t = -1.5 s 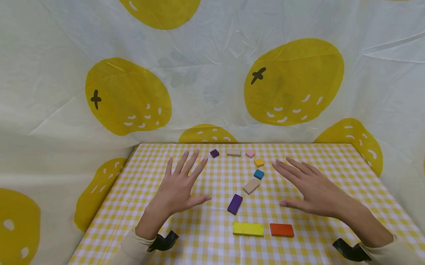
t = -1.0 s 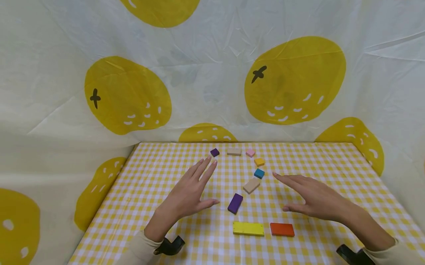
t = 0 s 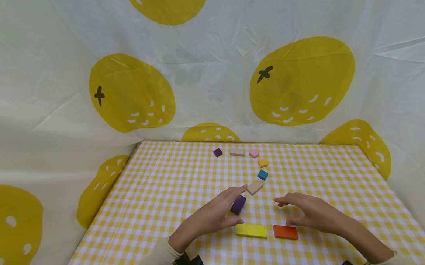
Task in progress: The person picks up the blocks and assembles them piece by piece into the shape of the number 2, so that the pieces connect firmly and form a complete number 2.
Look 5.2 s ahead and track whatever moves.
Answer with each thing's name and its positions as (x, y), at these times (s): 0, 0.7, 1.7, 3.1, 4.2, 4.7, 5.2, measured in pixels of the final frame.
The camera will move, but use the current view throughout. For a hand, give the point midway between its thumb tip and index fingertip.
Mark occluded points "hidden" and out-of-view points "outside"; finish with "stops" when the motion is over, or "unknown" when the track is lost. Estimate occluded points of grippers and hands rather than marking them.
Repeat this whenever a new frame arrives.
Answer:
long yellow block: (252, 230) (252, 230) (253, 229) (258, 215) stops
red-orange rectangular block: (286, 232) (286, 232) (284, 228) (281, 216) stops
left hand: (249, 205) (260, 222) (262, 232) (266, 219) (266, 216) (253, 199) (247, 199)
right hand: (285, 213) (286, 226) (284, 232) (276, 220) stops

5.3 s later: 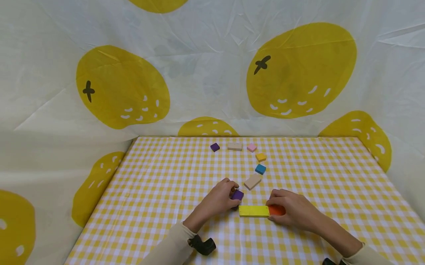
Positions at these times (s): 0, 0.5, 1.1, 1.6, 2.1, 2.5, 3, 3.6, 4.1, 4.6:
purple rectangular block: (236, 197) (237, 196) (240, 194) (245, 192) (247, 193) (249, 194) stops
left hand: (245, 196) (244, 197) (248, 196) (251, 194) (254, 195) (256, 196) (257, 197) (258, 197) (258, 197) (263, 197)

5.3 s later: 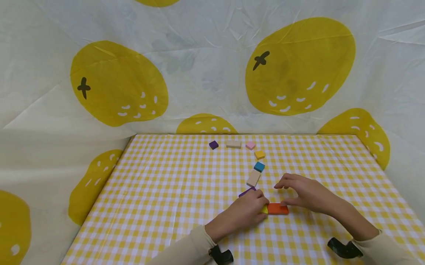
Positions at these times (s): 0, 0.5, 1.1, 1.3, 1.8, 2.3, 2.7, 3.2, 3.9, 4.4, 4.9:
right hand: (284, 198) (277, 186) (266, 180) (263, 178) (259, 180) (262, 182) (265, 183) (265, 184) (265, 185) (265, 186) (267, 177)

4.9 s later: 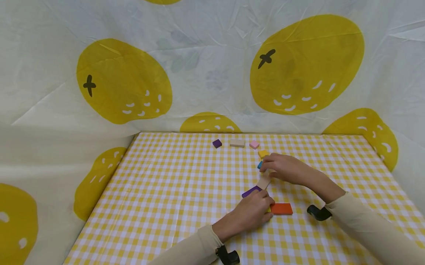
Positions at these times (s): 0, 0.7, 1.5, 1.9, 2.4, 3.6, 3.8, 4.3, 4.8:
small blue square block: (260, 165) (262, 166) (264, 168) (266, 168) (268, 170) stops
right hand: (271, 176) (266, 170) (270, 171) (271, 172) (273, 173) (274, 176) (274, 175) (273, 161) (267, 153)

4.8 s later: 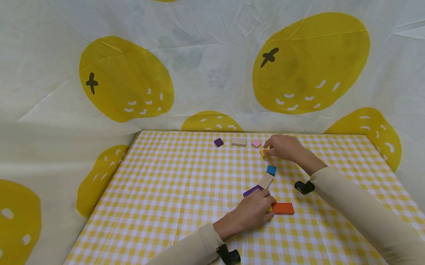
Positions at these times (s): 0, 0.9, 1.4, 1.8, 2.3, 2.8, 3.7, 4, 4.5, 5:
small yellow square block: (264, 153) (265, 154) (265, 155) (266, 157) (268, 158) (269, 161) stops
right hand: (269, 153) (267, 154) (268, 155) (270, 157) (272, 159) (273, 161) (273, 162) (273, 162) (272, 162) (271, 157)

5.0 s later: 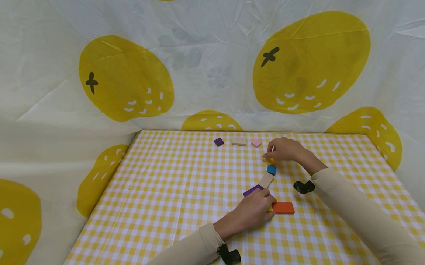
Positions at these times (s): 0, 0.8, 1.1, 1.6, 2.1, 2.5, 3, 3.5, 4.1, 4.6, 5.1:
small pink square block: (256, 143) (256, 143) (255, 143) (256, 143) (258, 146) (260, 149) (262, 153) stops
right hand: (271, 157) (264, 141) (261, 140) (259, 142) (263, 146) (264, 150) (267, 153) (268, 154) (269, 154) (269, 154) (269, 151)

